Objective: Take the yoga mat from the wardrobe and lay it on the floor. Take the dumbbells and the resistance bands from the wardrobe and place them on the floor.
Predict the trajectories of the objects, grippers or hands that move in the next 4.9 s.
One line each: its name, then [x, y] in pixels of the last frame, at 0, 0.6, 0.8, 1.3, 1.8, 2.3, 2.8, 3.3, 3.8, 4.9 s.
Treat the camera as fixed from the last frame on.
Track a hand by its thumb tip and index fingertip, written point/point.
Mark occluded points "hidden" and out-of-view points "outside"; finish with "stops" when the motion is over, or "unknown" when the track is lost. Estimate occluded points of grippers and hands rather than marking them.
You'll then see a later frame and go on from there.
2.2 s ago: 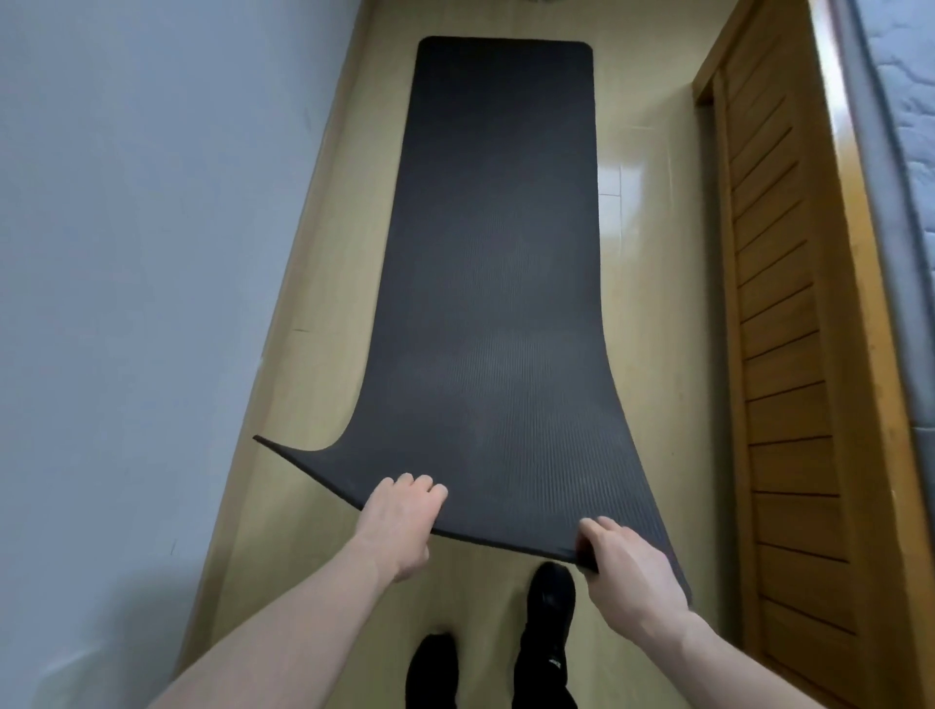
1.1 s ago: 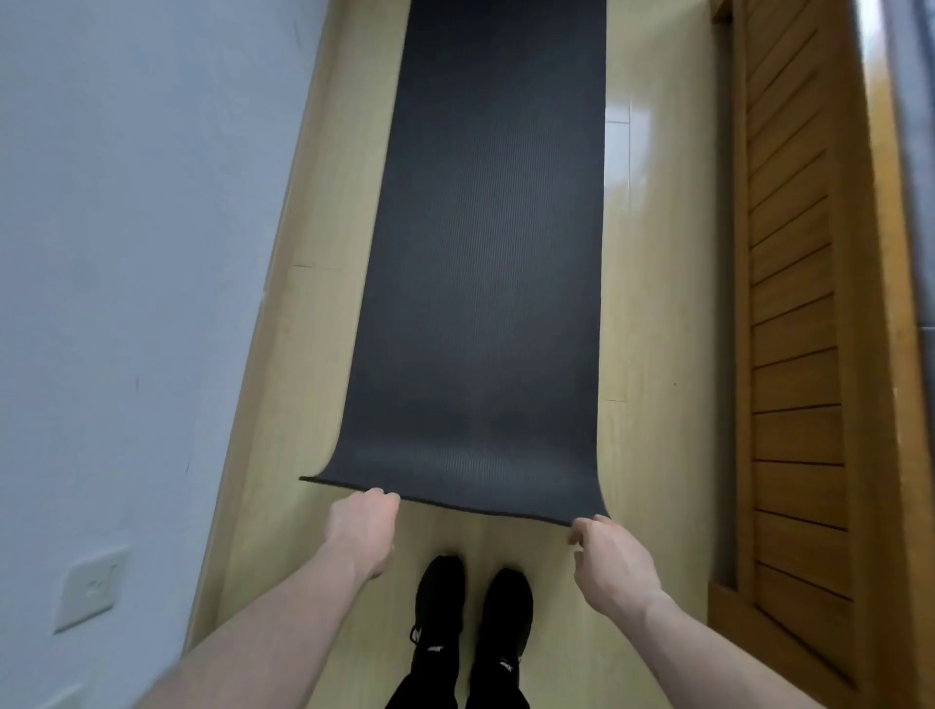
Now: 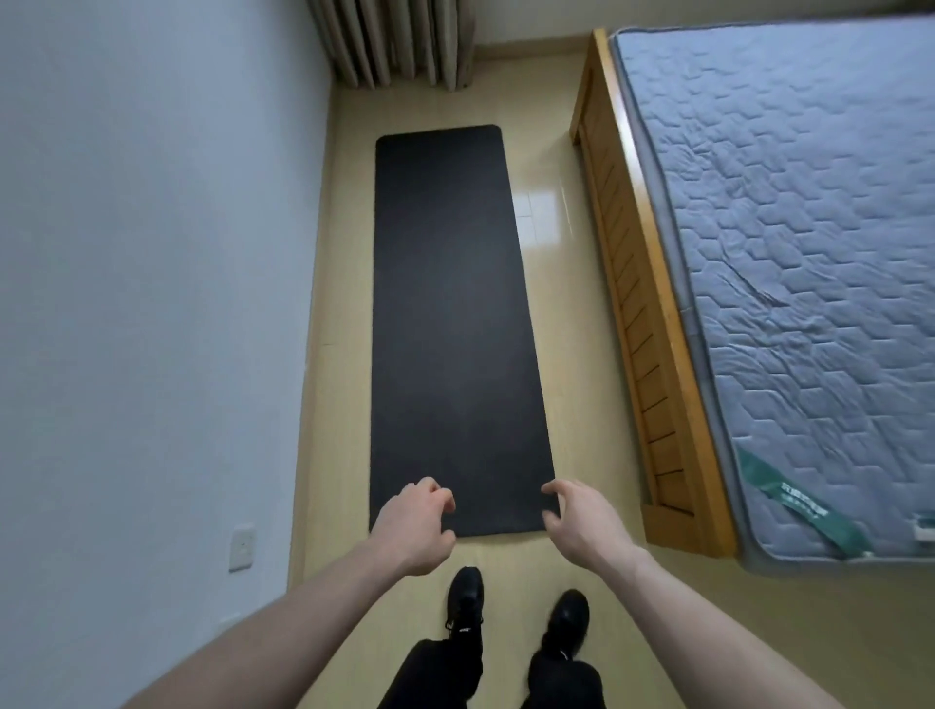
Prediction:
left hand: [455, 524]/[457, 502] outside outside outside unknown
right hand: [542, 508]/[541, 482] outside outside unknown

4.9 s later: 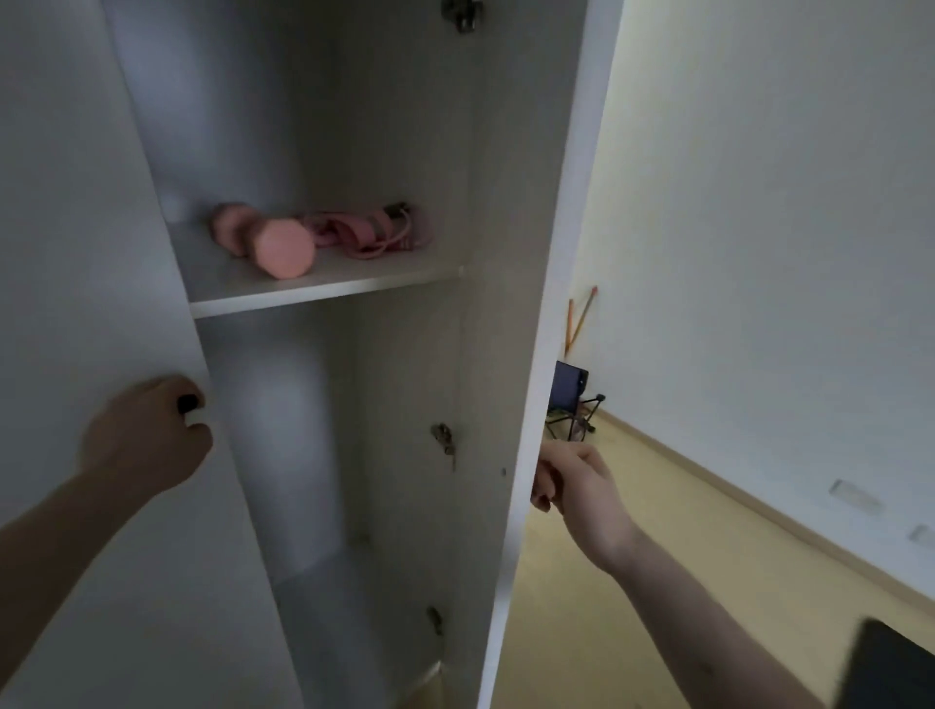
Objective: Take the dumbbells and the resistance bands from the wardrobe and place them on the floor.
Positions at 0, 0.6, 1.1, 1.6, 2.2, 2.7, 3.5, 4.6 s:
white wardrobe door with black knob: [519, 322] [582, 325] [494, 92] stops
pink dumbbell: [260, 238] [260, 238] [260, 238] [268, 226] [263, 241] [264, 244] [267, 237] [250, 207]
pink resistance band with loop handles: [355, 231] [355, 231] [355, 231] [355, 231] [355, 231] [345, 231] [323, 185] [333, 206]
left hand: [190, 437]/[198, 410] [221, 437]/[196, 414] [279, 357]/[258, 328] [309, 244]/[281, 241] [247, 206]/[240, 237] [242, 213]/[241, 238] [264, 206]/[247, 228] [267, 213]/[222, 195]
right hand: [531, 453]/[561, 495] [660, 454]/[652, 453] [432, 400]/[442, 362] [379, 255]/[380, 228] [329, 198]/[358, 196] [323, 227]/[359, 229] [329, 182]/[310, 168] [324, 188]/[312, 171]

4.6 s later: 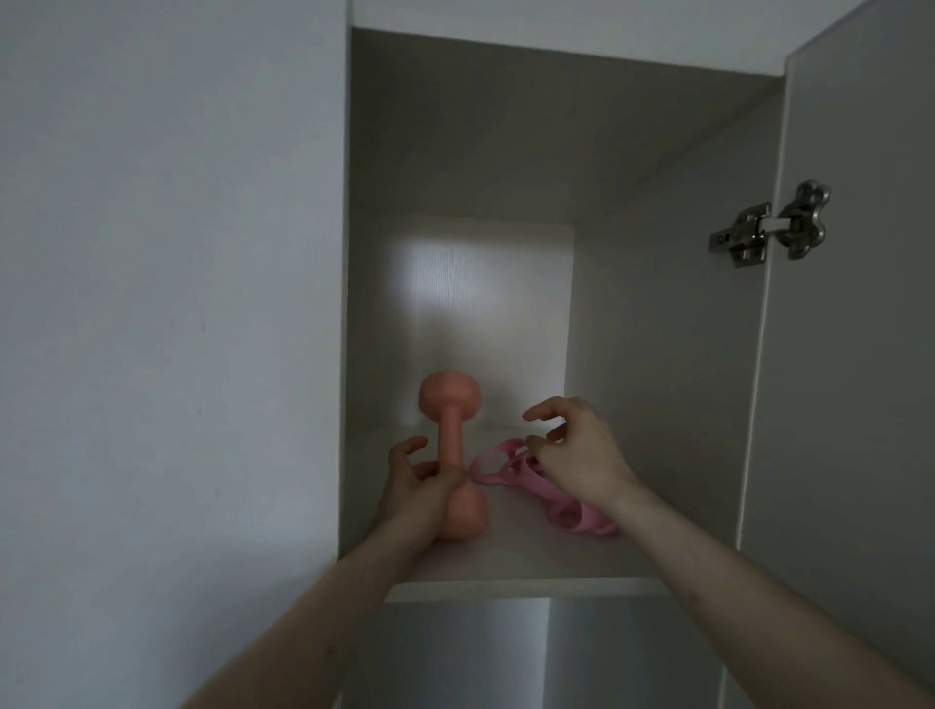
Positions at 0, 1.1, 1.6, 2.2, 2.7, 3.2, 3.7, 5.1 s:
white wardrobe door with black knob: [850, 365] [850, 365] outside outside outside hidden hidden hidden
pink dumbbell: [451, 453] outside outside outside outside outside outside hidden
pink resistance band with loop handles: [538, 479] [437, 567] [437, 567] [437, 567] hidden hidden hidden hidden
left hand: [464, 466]/[428, 439] [552, 701]/outside outside outside outside outside outside unknown

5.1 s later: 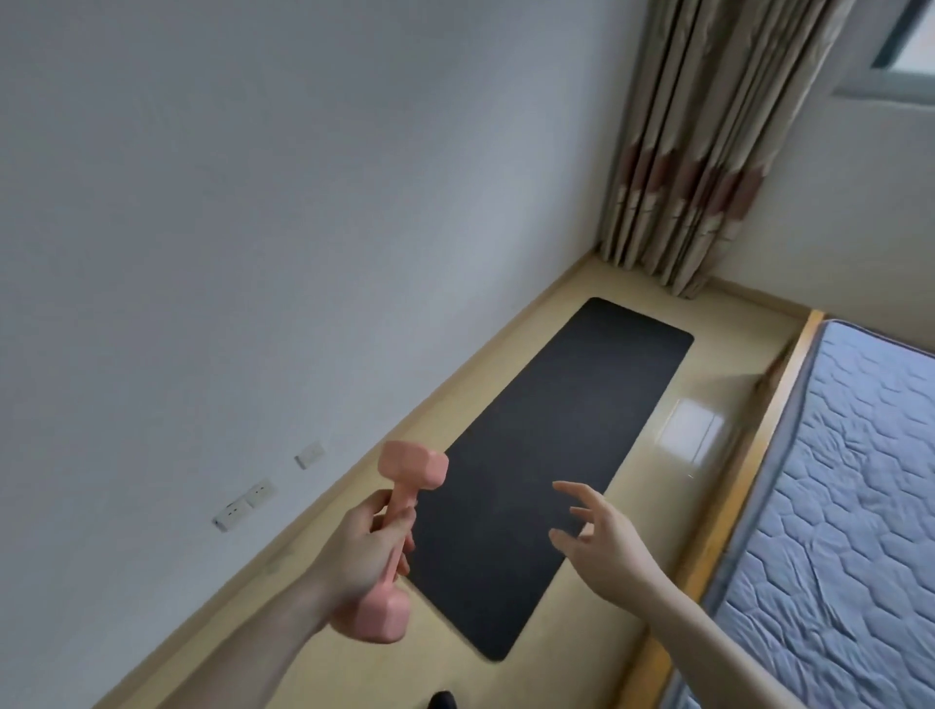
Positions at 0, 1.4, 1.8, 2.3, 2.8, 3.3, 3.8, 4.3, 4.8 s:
pink dumbbell: [394, 541] [751, 288] [763, 268] [747, 298] [720, 352] [716, 375] stops
left hand: [410, 507]/[415, 518] [760, 282]/[760, 287] [771, 264]/[771, 266] [756, 293]/[752, 298] [721, 349]/[720, 350] [717, 374]/[713, 372] [719, 371]/[709, 370] [732, 343]/[735, 346] [794, 316]/[808, 323]
right hand: [555, 528]/[555, 481] [842, 322]/[850, 303] [837, 276]/[843, 264] [819, 302]/[826, 290] [801, 332]/[815, 319] [801, 334]/[815, 322] [802, 335]/[815, 323] [800, 336]/[814, 322] [836, 342]/[852, 340]

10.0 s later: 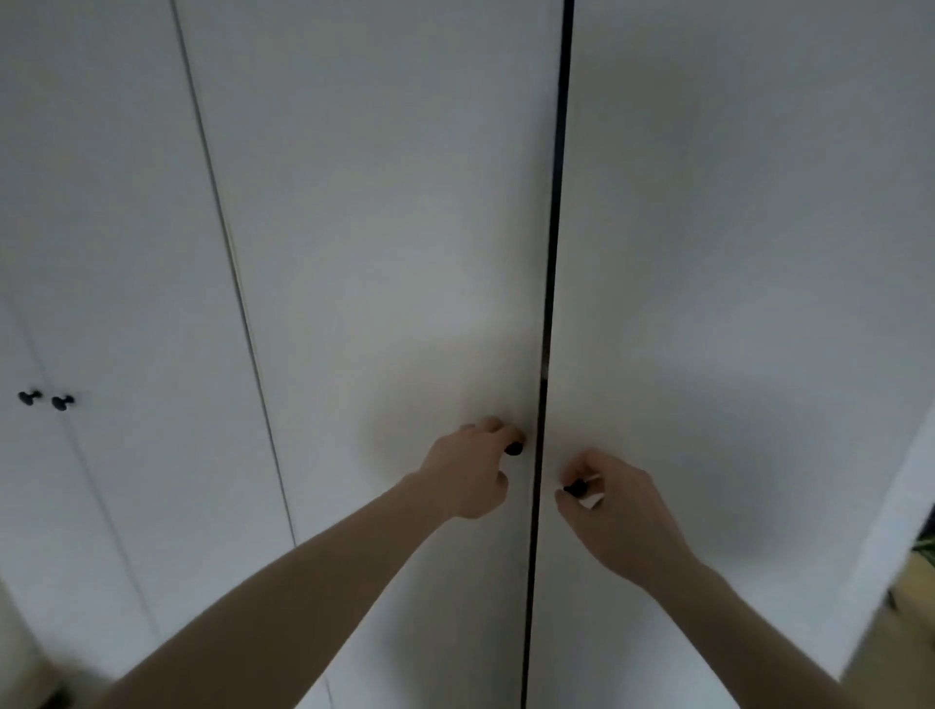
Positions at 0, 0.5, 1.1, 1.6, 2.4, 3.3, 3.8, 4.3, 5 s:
white wardrobe door with black knob: [730, 351] [802, 392] outside outside stops
pink resistance band with loop handles: hidden hidden [736, 329] [736, 329] [725, 313] [707, 157] [719, 202] [866, 178] [871, 295]
pink resistance band with loop handles: hidden hidden [735, 336] [735, 336] [735, 336] [735, 336] [735, 336] [745, 340] [653, 249]
left hand: [496, 472]/[519, 438] [501, 468]/[521, 441] [512, 469]/[516, 464] [576, 454]/[565, 435] [667, 351]/[645, 344] [667, 348]/[632, 320] [658, 351]/[631, 320] [731, 351]/[746, 333] [709, 163]/[709, 155]
right hand: [561, 495]/[566, 490] [620, 595]/[669, 631] outside outside [741, 290]/[763, 281] [718, 129]/[733, 114] [715, 176]/[718, 162] [859, 101]/[850, 92] [833, 253]/[857, 257]

